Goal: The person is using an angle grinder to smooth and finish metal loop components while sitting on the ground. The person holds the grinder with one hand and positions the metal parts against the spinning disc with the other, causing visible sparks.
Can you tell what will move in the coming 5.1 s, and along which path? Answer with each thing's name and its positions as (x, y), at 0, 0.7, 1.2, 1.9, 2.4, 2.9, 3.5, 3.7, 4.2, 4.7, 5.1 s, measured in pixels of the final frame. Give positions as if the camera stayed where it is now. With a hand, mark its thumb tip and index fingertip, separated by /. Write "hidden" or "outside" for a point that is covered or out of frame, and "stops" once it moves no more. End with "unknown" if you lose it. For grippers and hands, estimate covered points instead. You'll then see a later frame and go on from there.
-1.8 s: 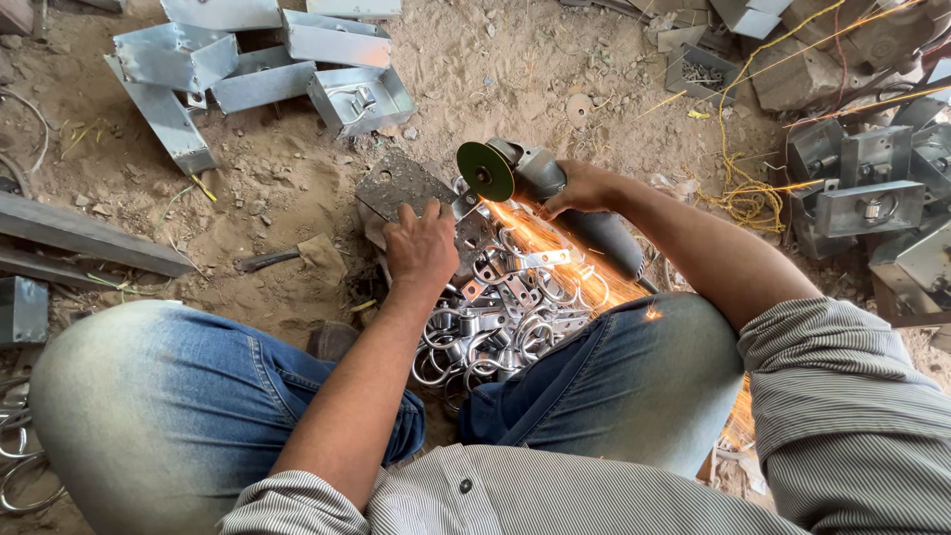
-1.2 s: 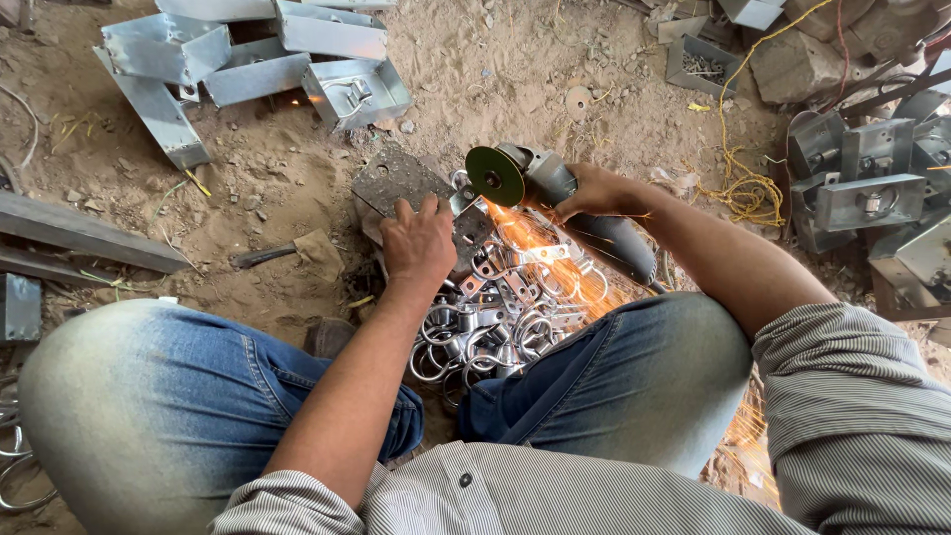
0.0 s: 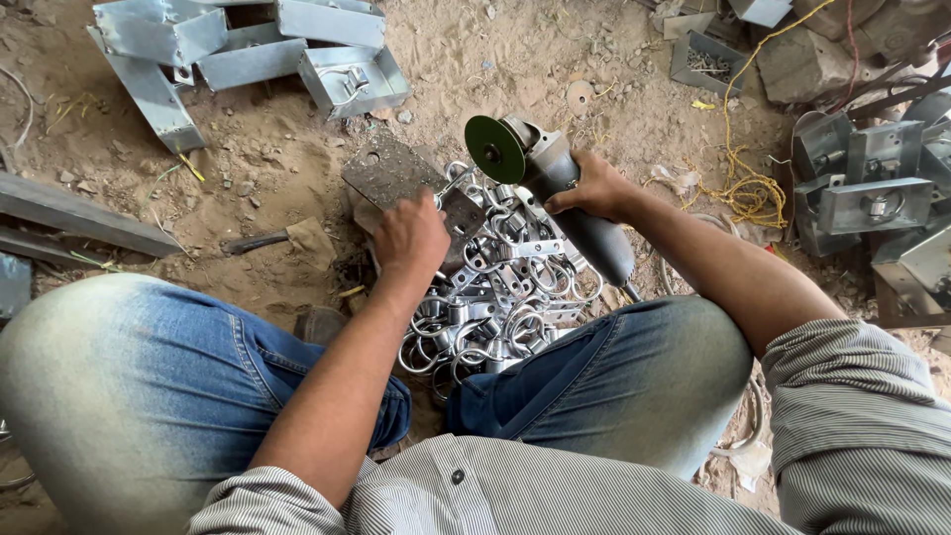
left hand: (437, 215)/(422, 204) (432, 220)/(427, 191) (431, 223)/(425, 187) (453, 237)/(425, 197) stops
right hand: (550, 210)/(560, 170) (543, 214)/(549, 175) (551, 212)/(561, 173) (555, 224)/(559, 187) (557, 227)/(560, 191) (553, 226)/(558, 187) (554, 225)/(559, 184) (549, 225)/(554, 185) (552, 223)/(557, 180) (542, 210)/(548, 172) (551, 220)/(561, 181)

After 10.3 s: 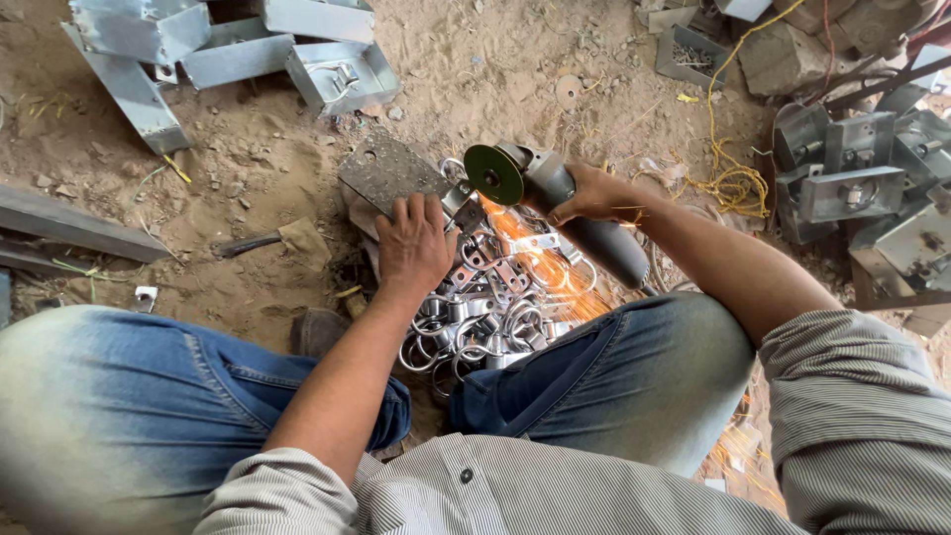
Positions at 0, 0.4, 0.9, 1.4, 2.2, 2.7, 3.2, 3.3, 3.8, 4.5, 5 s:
angle grinder with green disc: (560, 199) (578, 189) (586, 177) (599, 172) (677, 128) (676, 119) (681, 127) (677, 130) (611, 147) (556, 179) (557, 182)
shiny metal loop with flat tab: (447, 210) (402, 194) (103, 243) (89, 376) hidden hidden hidden hidden hidden hidden hidden
shiny metal loop with flat tab: hidden hidden hidden hidden hidden (452, 294) (463, 217) (442, 182) (435, 182) (436, 187) (436, 192)
left hand: (457, 232)/(428, 208) (408, 216)/(376, 178) (121, 269)/(83, 260) (41, 322)/(11, 298) (452, 296)/(451, 282) (456, 310)/(468, 288) (441, 253)/(437, 210) (438, 235)/(431, 177) (422, 232)/(432, 186) stops
right hand: (555, 222)/(560, 187) (577, 217)/(587, 174) (578, 204)/(591, 167) (592, 197)/(607, 161) (657, 127)/(679, 97) (658, 115)/(678, 90) (659, 129)/(684, 102) (652, 133)/(678, 105) (599, 175)/(615, 133) (551, 202)/(555, 163) (552, 207)/(553, 171)

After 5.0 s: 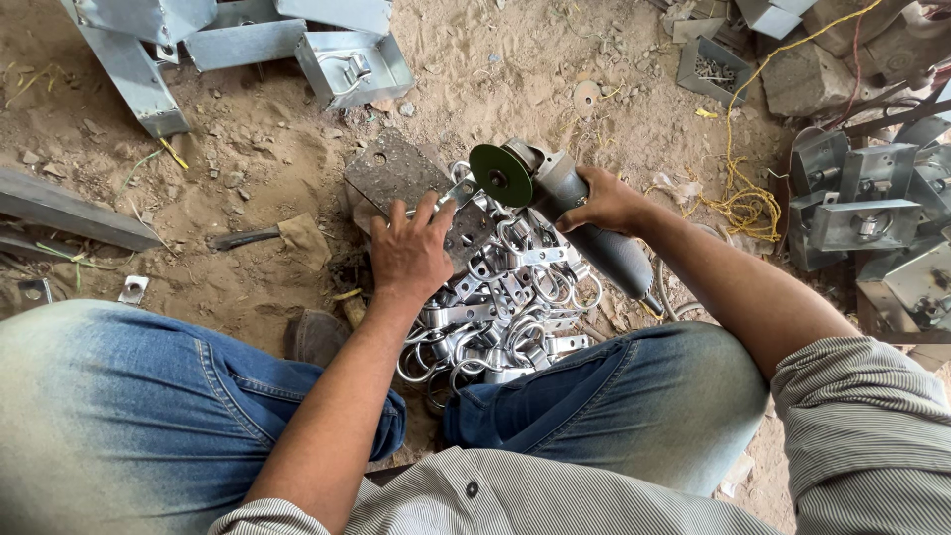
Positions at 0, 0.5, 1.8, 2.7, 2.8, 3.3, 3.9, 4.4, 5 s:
right hand: (561, 230)/(564, 191) (560, 229)/(564, 192) (551, 228)/(561, 188) (546, 228)/(559, 188) (547, 229)/(561, 190) (549, 228)/(558, 187) (554, 232)/(562, 189) (542, 220)/(553, 181) (546, 219)/(557, 181)

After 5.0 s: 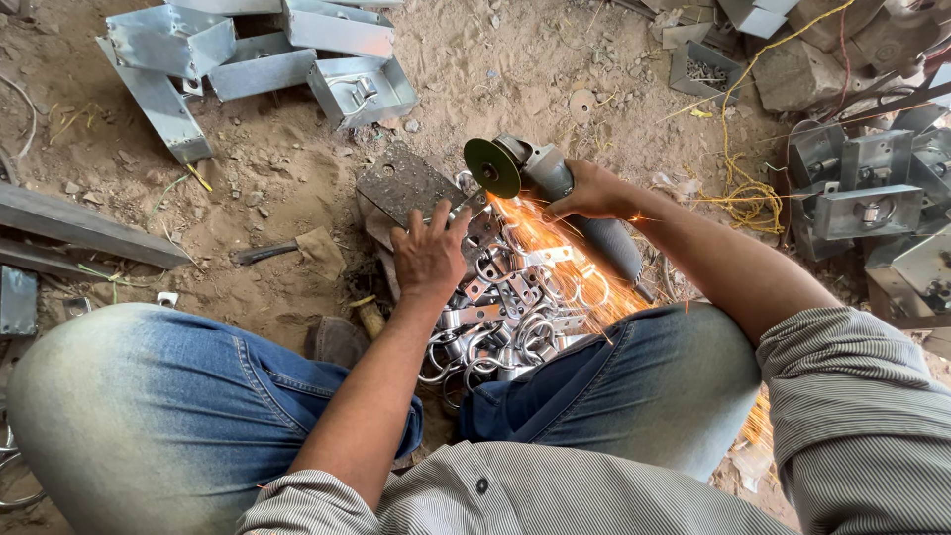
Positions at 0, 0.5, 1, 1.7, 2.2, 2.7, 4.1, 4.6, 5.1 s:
angle grinder with green disc: (557, 193) (558, 195) (558, 194) (566, 201) (574, 212) (558, 199) (583, 195) (561, 197) (562, 201)
left hand: (445, 246)/(462, 209) (445, 247)/(463, 209) (444, 246)/(463, 209) (442, 243)/(460, 205) (439, 246)/(455, 206) (441, 248)/(456, 205) (449, 235)/(429, 220) (452, 227)/(433, 216) (452, 227)/(433, 215)
right hand: (551, 217)/(559, 181) (550, 218)/(559, 180) (551, 218)/(564, 177) (559, 226)/(570, 187) (565, 236)/(574, 198) (550, 223)/(556, 188) (578, 222)/(588, 189) (557, 224)/(565, 189) (556, 228)/(564, 193)

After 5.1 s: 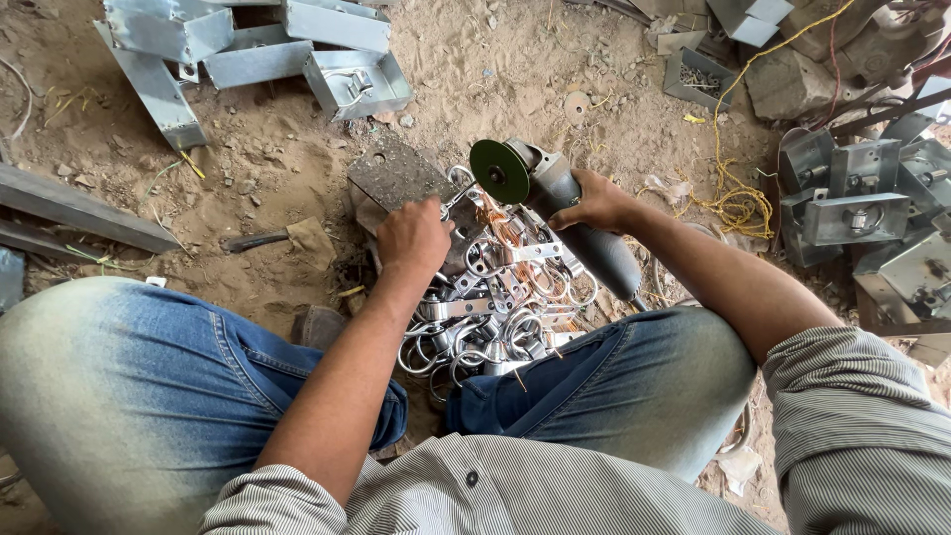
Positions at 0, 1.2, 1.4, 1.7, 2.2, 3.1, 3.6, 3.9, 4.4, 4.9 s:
left hand: (450, 224)/(431, 211) (451, 233)/(442, 203) (451, 236)/(442, 215) (460, 245)/(436, 201) (464, 242)/(440, 203) (469, 245)/(445, 207) stops

